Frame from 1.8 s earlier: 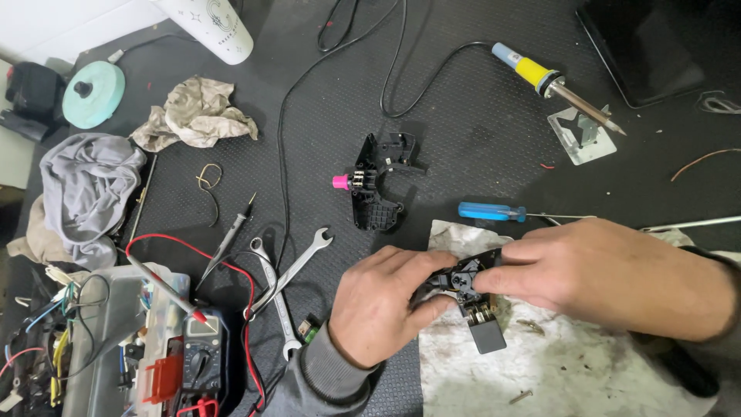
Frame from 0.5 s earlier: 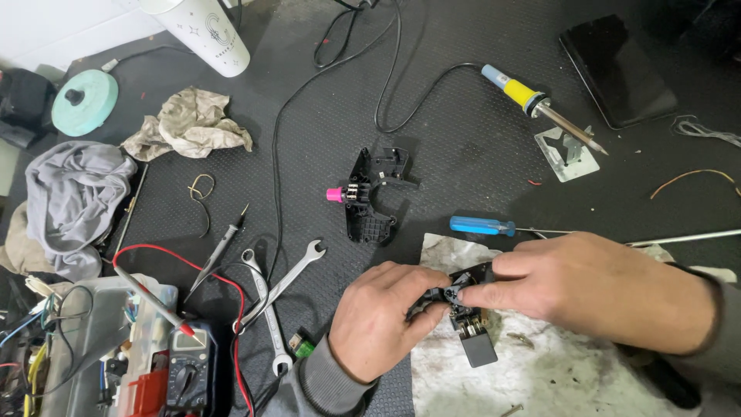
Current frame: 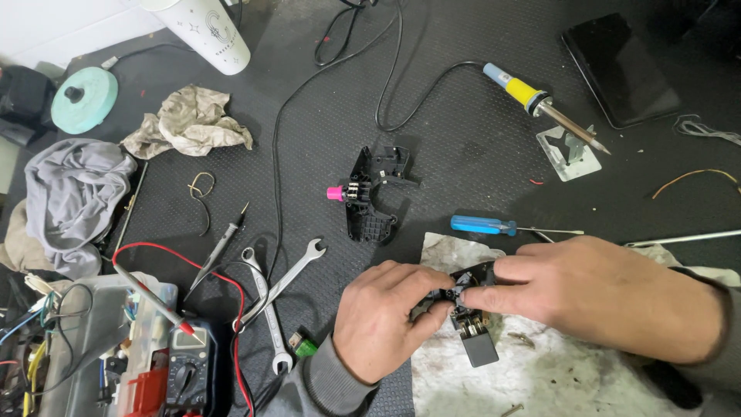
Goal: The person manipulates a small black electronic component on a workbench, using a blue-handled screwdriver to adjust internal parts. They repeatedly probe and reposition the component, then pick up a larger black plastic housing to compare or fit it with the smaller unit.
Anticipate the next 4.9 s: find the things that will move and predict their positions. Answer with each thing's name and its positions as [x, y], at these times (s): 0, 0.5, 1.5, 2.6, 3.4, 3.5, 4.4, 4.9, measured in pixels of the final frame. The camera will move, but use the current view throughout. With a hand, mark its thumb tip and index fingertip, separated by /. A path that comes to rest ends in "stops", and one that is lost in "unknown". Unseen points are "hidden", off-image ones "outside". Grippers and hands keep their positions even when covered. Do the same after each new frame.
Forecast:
black steering column switch assembly with stalks: [467, 290] [467, 289] [471, 286] [473, 287] [499, 297] [500, 297] [488, 297] [489, 298]
right hand: [524, 306]/[469, 298] [532, 304]/[471, 297] [533, 307]/[470, 297] [526, 308]/[466, 296] [538, 295]/[497, 279] [537, 295]/[495, 280] [525, 295]/[486, 281] [525, 299]/[483, 281]

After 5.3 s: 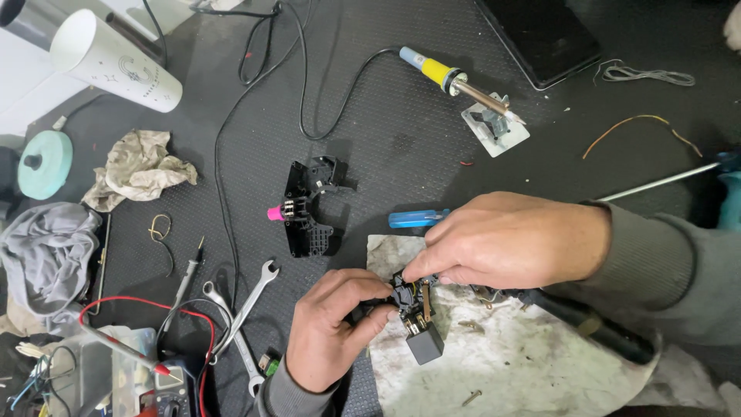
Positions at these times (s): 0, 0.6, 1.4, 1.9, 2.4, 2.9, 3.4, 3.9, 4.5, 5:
black steering column switch assembly with stalks: [412, 294] [416, 295] [405, 291] [368, 275] [360, 264] [389, 283] [407, 279] [420, 279] stops
left hand: [392, 314]/[384, 293] [393, 314]/[384, 294] [387, 313]/[375, 285] [273, 294]/[268, 276] [319, 298]/[313, 270] [369, 316]/[353, 281] [377, 312]/[366, 276] [374, 287]/[366, 279] [367, 349]/[343, 327] [390, 345]/[380, 335]
right hand: [446, 289]/[406, 276] [449, 290]/[407, 278] [447, 278]/[411, 265] [464, 248]/[436, 236] [432, 233]/[405, 216] [409, 252]/[400, 238] [399, 246]/[381, 237] [464, 193]/[453, 192] [420, 233]/[413, 225] [407, 255]/[397, 243]

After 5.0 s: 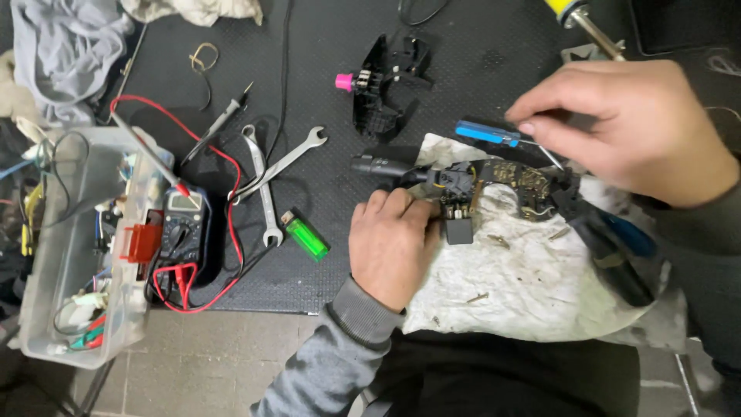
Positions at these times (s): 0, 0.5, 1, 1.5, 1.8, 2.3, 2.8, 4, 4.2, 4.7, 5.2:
left hand: [436, 225]/[432, 212] [437, 229]/[434, 215] [439, 225]/[435, 215] [430, 231]/[423, 216] [523, 274]/[521, 261] [480, 308]/[504, 272] [492, 313]/[517, 259] [498, 306]/[517, 258] [496, 302]/[515, 256] [489, 300]/[510, 259] [439, 184]/[453, 148]
right hand: [525, 128]/[520, 113] [533, 136]/[525, 119] [533, 136]/[524, 120] [538, 128]/[529, 112] [551, 122]/[542, 106] [551, 132]/[541, 112] [548, 144]/[514, 131] [523, 151]/[525, 135] [526, 161]/[527, 151] [534, 162]/[506, 147] [533, 164]/[503, 151]

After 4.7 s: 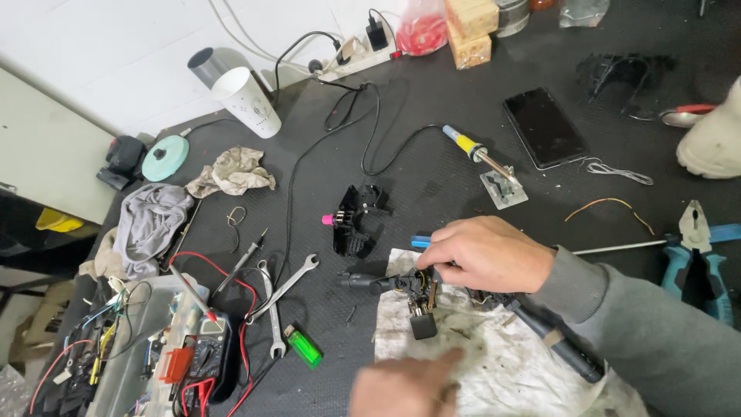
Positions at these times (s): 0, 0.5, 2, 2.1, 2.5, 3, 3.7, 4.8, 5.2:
black steering column switch assembly with stalks: [424, 283] [426, 284] hidden hidden [440, 282] [432, 290] [431, 293] [425, 291] [425, 292]
left hand: [448, 392]/[455, 351] [390, 295]/[394, 268] unknown
right hand: [444, 272]/[425, 264] [446, 273]/[427, 266] [449, 246]/[437, 234] [457, 249]/[440, 236] [457, 262]/[434, 259] [448, 275]/[425, 273] stops

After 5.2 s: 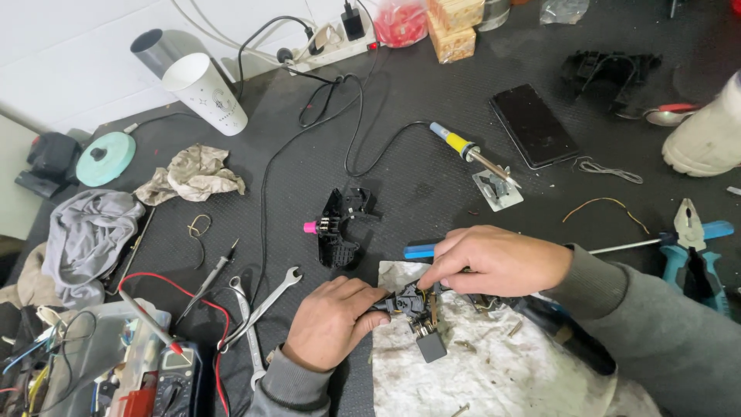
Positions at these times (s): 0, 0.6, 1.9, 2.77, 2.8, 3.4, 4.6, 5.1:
black plastic housing with pink knob: [337, 227] [337, 227] [337, 227] [342, 226] [342, 225] [349, 228] [372, 237] [379, 243]
left hand: [386, 323]/[385, 294] [366, 308]/[395, 270] outside/[356, 343] [354, 268]/[290, 213] [353, 267]/[288, 211] [353, 283]/[264, 227] [368, 306]/[286, 239] [375, 310]/[300, 246]
right hand: [448, 291]/[423, 289] [452, 286]/[429, 284] [450, 285]/[427, 278] [445, 285]/[425, 276] [444, 285]/[425, 276] [452, 284]/[435, 279] [448, 285]/[426, 275] [445, 284]/[426, 277]

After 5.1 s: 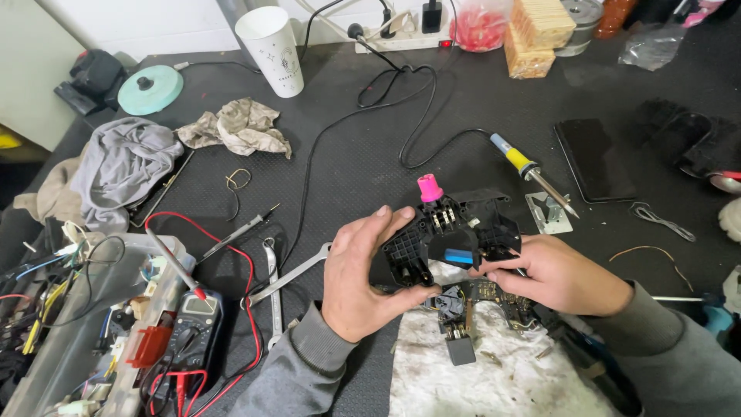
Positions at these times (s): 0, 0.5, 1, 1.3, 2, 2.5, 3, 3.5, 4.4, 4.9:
black plastic housing with pink knob: [445, 227] [448, 225] [450, 222] [449, 227] [441, 243] [437, 226] [451, 234] [456, 232] stops
left hand: [432, 290]/[385, 209] [432, 291]/[384, 207] [425, 286]/[392, 202] [424, 288]/[395, 204] [423, 289]/[406, 214] [415, 274]/[397, 211] [425, 283]/[413, 220] stops
right hand: [494, 283]/[473, 272] [503, 274]/[483, 248] [504, 278]/[491, 260] [510, 281]/[501, 270] [511, 291]/[495, 279] [531, 270]/[507, 212] [518, 287]/[476, 218] [518, 286]/[493, 219] stops

